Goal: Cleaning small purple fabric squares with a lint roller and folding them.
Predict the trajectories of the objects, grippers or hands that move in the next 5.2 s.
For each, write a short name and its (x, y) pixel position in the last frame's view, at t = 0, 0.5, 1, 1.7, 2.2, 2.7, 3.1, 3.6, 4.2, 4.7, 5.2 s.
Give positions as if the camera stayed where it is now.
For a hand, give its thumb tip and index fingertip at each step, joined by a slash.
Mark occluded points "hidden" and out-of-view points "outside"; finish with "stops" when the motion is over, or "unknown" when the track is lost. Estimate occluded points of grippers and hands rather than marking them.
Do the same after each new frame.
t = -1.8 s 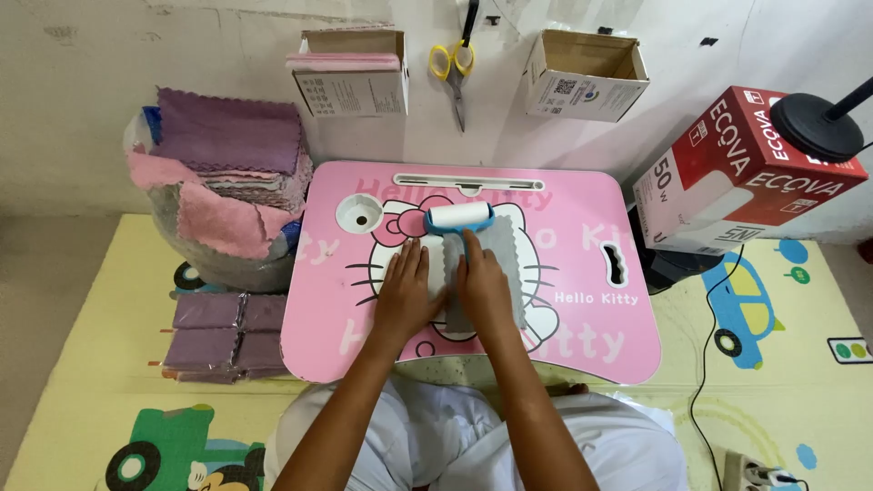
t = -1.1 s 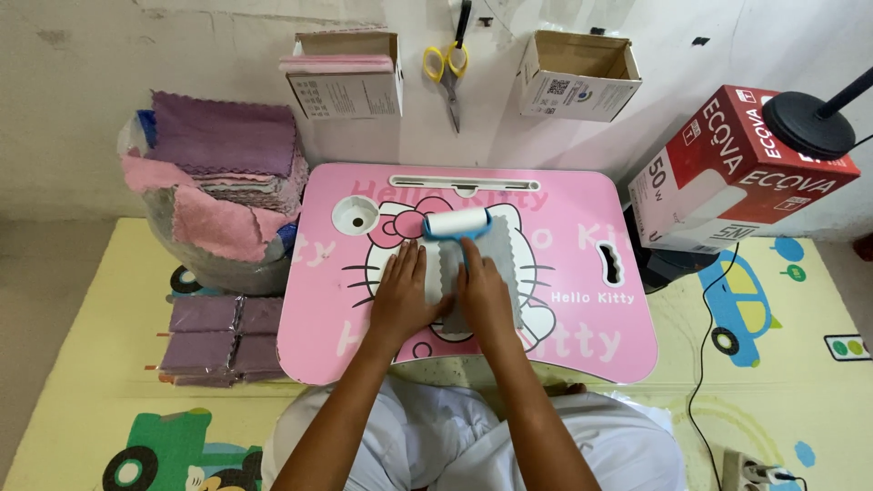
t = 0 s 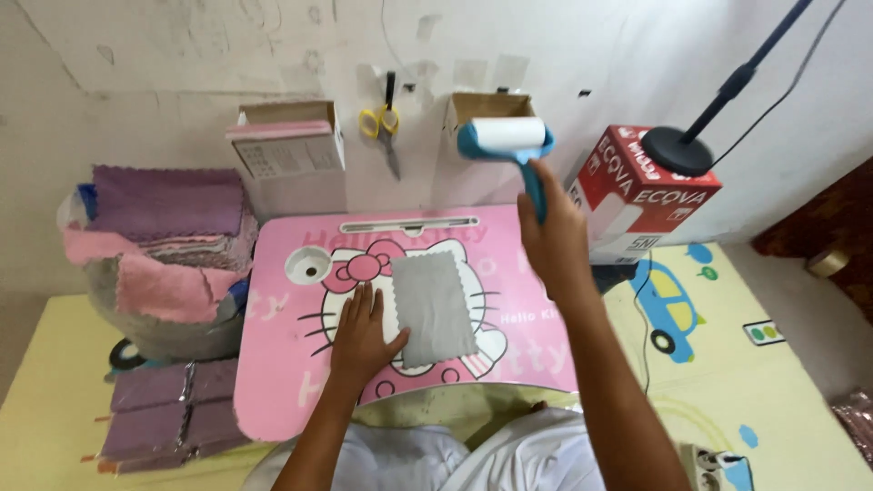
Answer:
blue lint roller: (513, 147) (492, 110) (493, 121) (510, 126) stops
purple and grey fabric square: (434, 306) (434, 306) (434, 306) (434, 306) (434, 306) (429, 303) (426, 299) (428, 285) (428, 282) (439, 282) (427, 285)
left hand: (408, 331)/(379, 295) (407, 328)/(375, 288) (406, 328)/(376, 288) (402, 326)/(389, 306) (410, 342)/(405, 320) (412, 355)/(412, 345) (410, 334)/(410, 331) (400, 283)/(396, 283) (395, 283)/(390, 281) (427, 285)/(429, 271) (423, 303)/(419, 278)
right hand: (522, 197)/(529, 161) (510, 119)/(510, 98) (494, 113)/(496, 118) (465, 364)/(461, 349) (469, 350)/(468, 348) (471, 358)/(471, 336) (472, 333)/(463, 325) (460, 285)/(464, 290) (458, 278)/(462, 284) (459, 279)/(465, 282) (440, 290)/(433, 268)

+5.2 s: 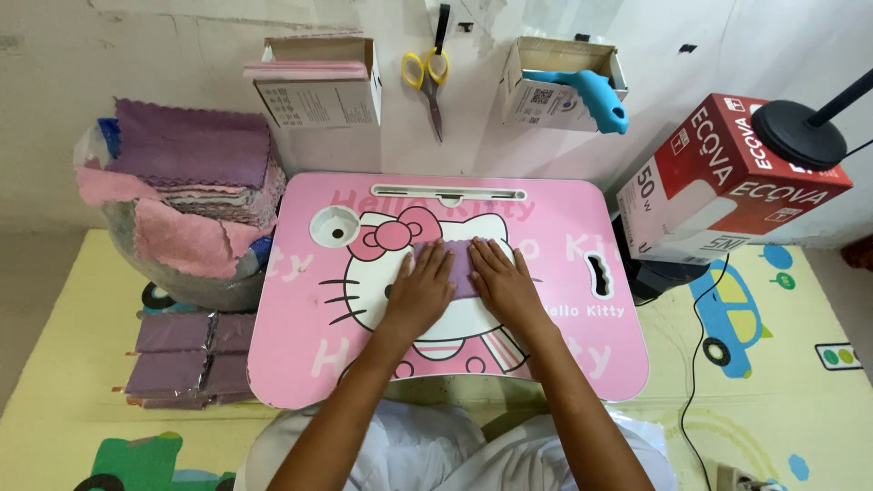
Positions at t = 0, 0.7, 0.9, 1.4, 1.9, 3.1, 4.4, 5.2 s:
blue lint roller: (587, 89) (587, 89) (587, 89) (587, 89) (563, 75) (490, 272) (498, 307) (468, 251)
purple and grey fabric square: (461, 269) (459, 277) (466, 284) stops
left hand: (453, 282)/(452, 254) (437, 302)/(424, 282) (438, 317)/(436, 307) (449, 321)/(447, 317) (440, 321)/(448, 306) (445, 325)/(450, 318) (446, 327)/(444, 317) (448, 328)/(443, 324)
right hand: (473, 271)/(469, 246) (496, 283)/(499, 262) (513, 258)/(511, 237) (587, 84)/(626, 57) (592, 87)/(581, 66) (495, 311)/(496, 284) (504, 358)/(507, 323) (475, 289)/(470, 264)

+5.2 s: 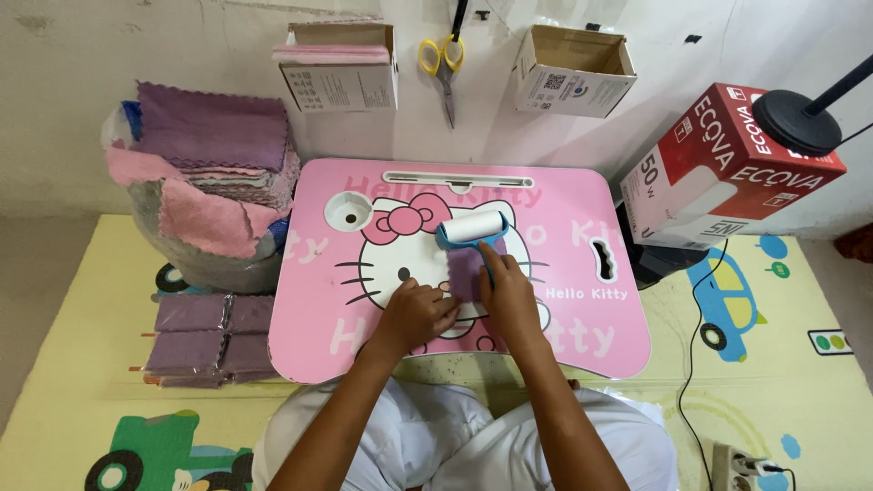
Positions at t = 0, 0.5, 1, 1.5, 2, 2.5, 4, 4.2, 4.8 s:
blue lint roller: (477, 235) (494, 289) (480, 234) (544, 179) (597, 41) (572, 63) (594, 72) stops
left hand: (459, 308)/(453, 305) (458, 311)/(451, 310) (457, 311)/(456, 304) (462, 308)/(454, 292) (457, 298)/(452, 268) (455, 300)/(451, 268) (454, 305)/(459, 291) (459, 308)/(465, 284) (448, 300)/(453, 292)
right hand: (485, 269)/(481, 246) (500, 337)/(500, 306) (483, 270)/(484, 245) (545, 235)/(549, 203) (605, 73)/(615, 37) (603, 66)/(583, 74) (510, 298)/(507, 295) (514, 296)/(511, 295) (514, 323)/(506, 291)

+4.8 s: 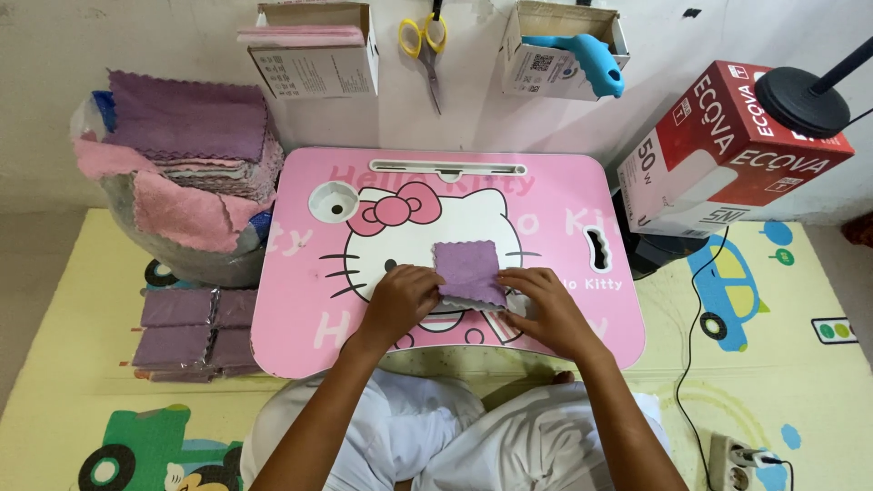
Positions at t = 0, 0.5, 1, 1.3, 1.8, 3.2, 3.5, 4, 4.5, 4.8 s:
blue lint roller: (584, 53) (584, 53) (584, 53) (584, 53) (584, 53) (584, 53) (584, 53) (574, 41) (558, 181) (507, 280)
left hand: (437, 293)/(443, 285) (451, 281)/(442, 281) (446, 260)/(438, 240) (441, 260)/(439, 242) (438, 257)/(436, 236) (440, 283)/(447, 258) (433, 285)/(442, 263) stops
right hand: (502, 317)/(494, 285) (499, 284)/(500, 278) (498, 263)/(508, 253) (496, 257)/(508, 252) (493, 262)/(503, 252) (509, 251)/(507, 222) (664, 74)/(678, 66) (595, 51)/(591, 30) (587, 244)/(581, 203) (525, 330)/(521, 296)

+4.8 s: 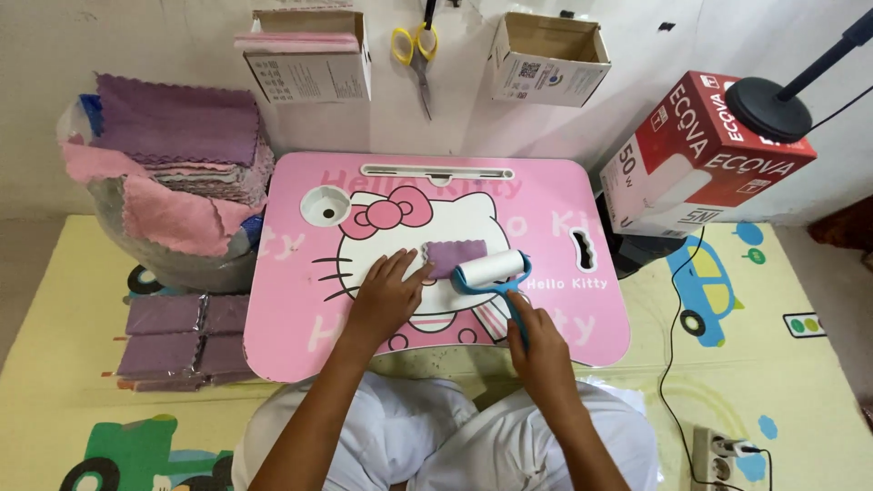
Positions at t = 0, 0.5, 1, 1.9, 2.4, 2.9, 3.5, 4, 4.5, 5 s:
blue lint roller: (495, 278) (488, 259) (480, 242) (468, 256) (460, 242) (486, 277) (486, 276) (581, 99) (556, 35) (553, 43)
right hand: (514, 325)/(510, 293) (502, 302)/(497, 272) (493, 282)/(491, 255) (481, 300)/(475, 271) (473, 281)/(470, 254) (500, 324)/(501, 293) (500, 325)/(497, 295) (586, 161)/(596, 126) (590, 45)/(579, 28) (556, 42)/(575, 24)

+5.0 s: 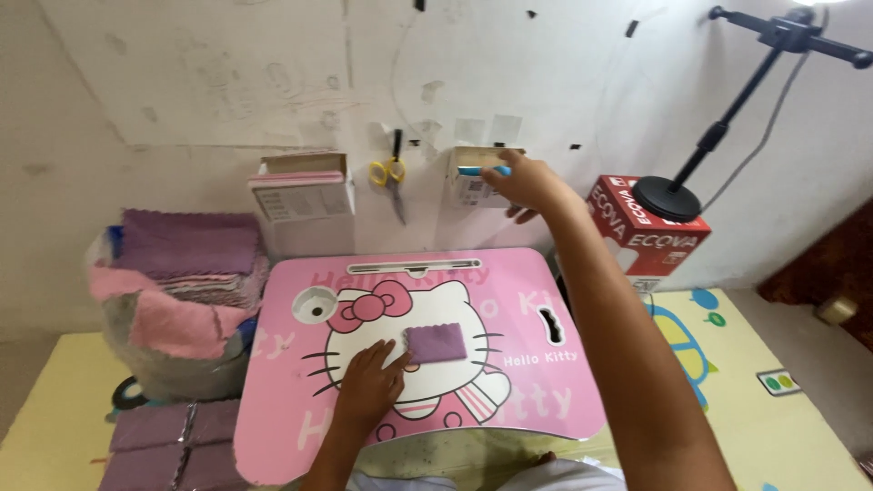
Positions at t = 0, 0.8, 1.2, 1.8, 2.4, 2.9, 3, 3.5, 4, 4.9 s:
blue lint roller: (484, 170) (508, 179) stops
purple and grey fabric square: (435, 344) (435, 344) (435, 344) (435, 344) (435, 344) (435, 344) (435, 344) (435, 344) (437, 342) (487, 322)
small clear plastic bag: hidden hidden (275, 171) (269, 163) (274, 142) (307, 146) (327, 172) (405, 325) (404, 338) (414, 348)
left hand: (397, 373)/(409, 353) (400, 377)/(410, 353) (398, 373)/(407, 352) (398, 373)/(408, 353) (397, 374)/(407, 354) (401, 370)/(402, 340) (395, 365)/(396, 339) (394, 341)/(374, 301) (393, 346)/(394, 345) (403, 350)/(401, 353)
right hand: (484, 171)/(500, 156) (294, 159)/(310, 176) (291, 177)/(291, 172) (297, 163)/(287, 164) (295, 129)/(281, 127) (334, 139)/(326, 112) (361, 173)/(351, 146) (432, 318)/(421, 291) (444, 323)/(436, 307) (477, 327)/(486, 321)

